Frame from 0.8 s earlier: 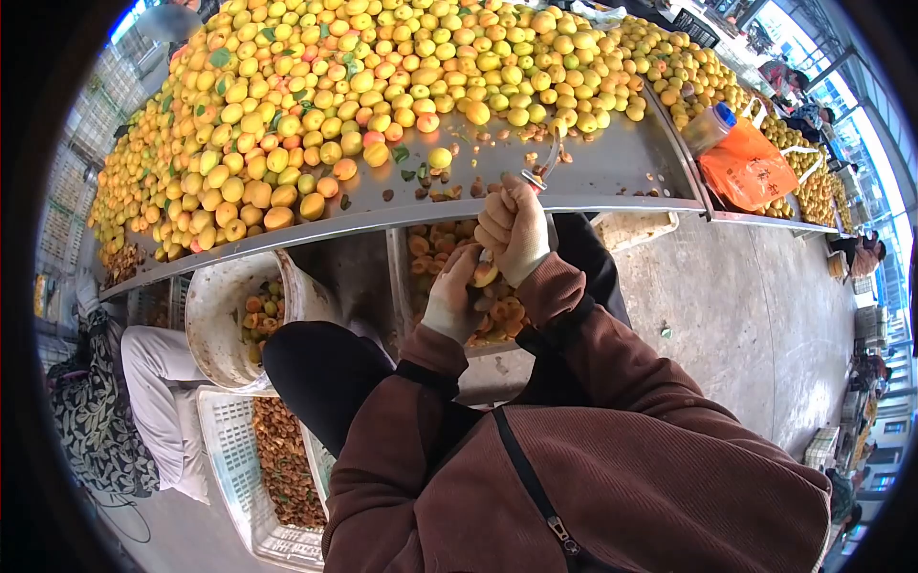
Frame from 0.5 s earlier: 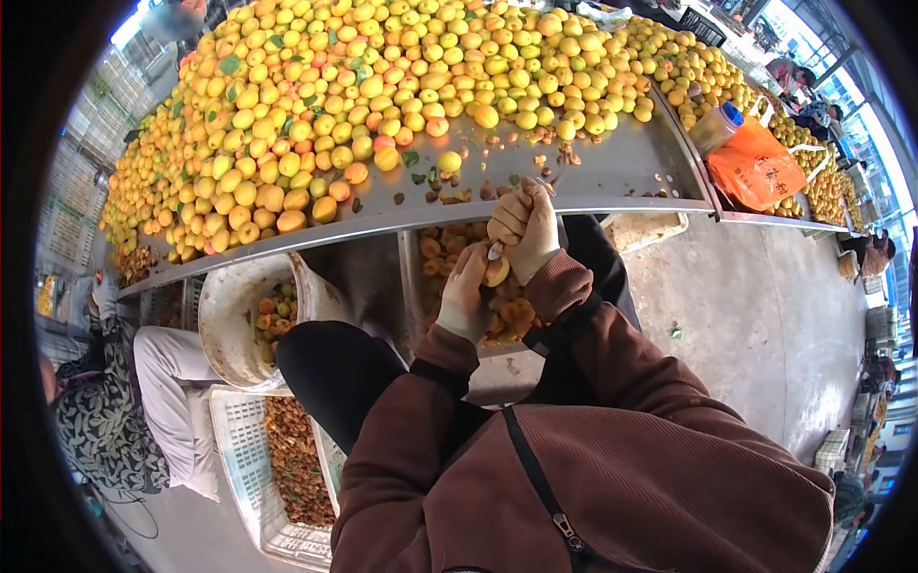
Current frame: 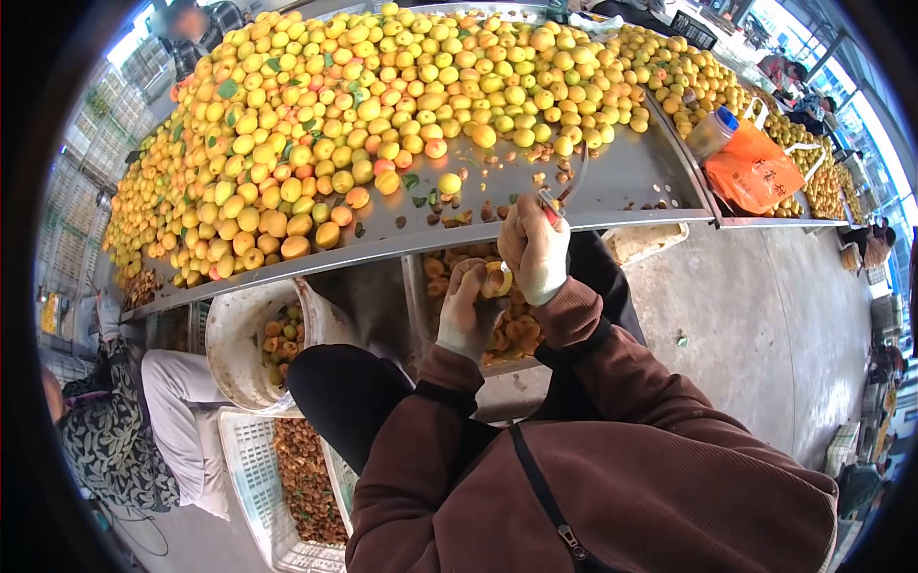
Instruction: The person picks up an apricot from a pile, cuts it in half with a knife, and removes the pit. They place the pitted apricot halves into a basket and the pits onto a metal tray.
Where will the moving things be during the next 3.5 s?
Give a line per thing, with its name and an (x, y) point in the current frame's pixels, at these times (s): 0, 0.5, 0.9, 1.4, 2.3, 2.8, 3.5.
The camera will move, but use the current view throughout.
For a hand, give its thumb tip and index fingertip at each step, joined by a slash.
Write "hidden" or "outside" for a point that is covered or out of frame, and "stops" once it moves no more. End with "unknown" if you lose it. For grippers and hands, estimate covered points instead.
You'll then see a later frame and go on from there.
red-handled pitting knife: (551, 211) (506, 244) (563, 210) (486, 271) (490, 277) (507, 274) (536, 249)
yellow-orange apricot: (495, 279) (486, 305) (496, 292) (458, 272) (459, 270) (447, 289) hidden
orange apricot: (357, 198) (357, 198) (357, 198) (357, 198) (357, 198) (357, 198) (384, 182)
left hand: (498, 287)/(492, 273) (504, 312)/(494, 274) (503, 303)/(500, 276) (456, 265)/(463, 247) (455, 270)/(464, 257) (464, 302)/(460, 287) (412, 183)/(386, 167)
right hand: (529, 195)/(530, 235) (471, 245)/(472, 247) (533, 206)/(528, 216) (472, 276)/(480, 261) (474, 287)/(489, 269) (498, 278)/(508, 264) (533, 257)/(523, 252)

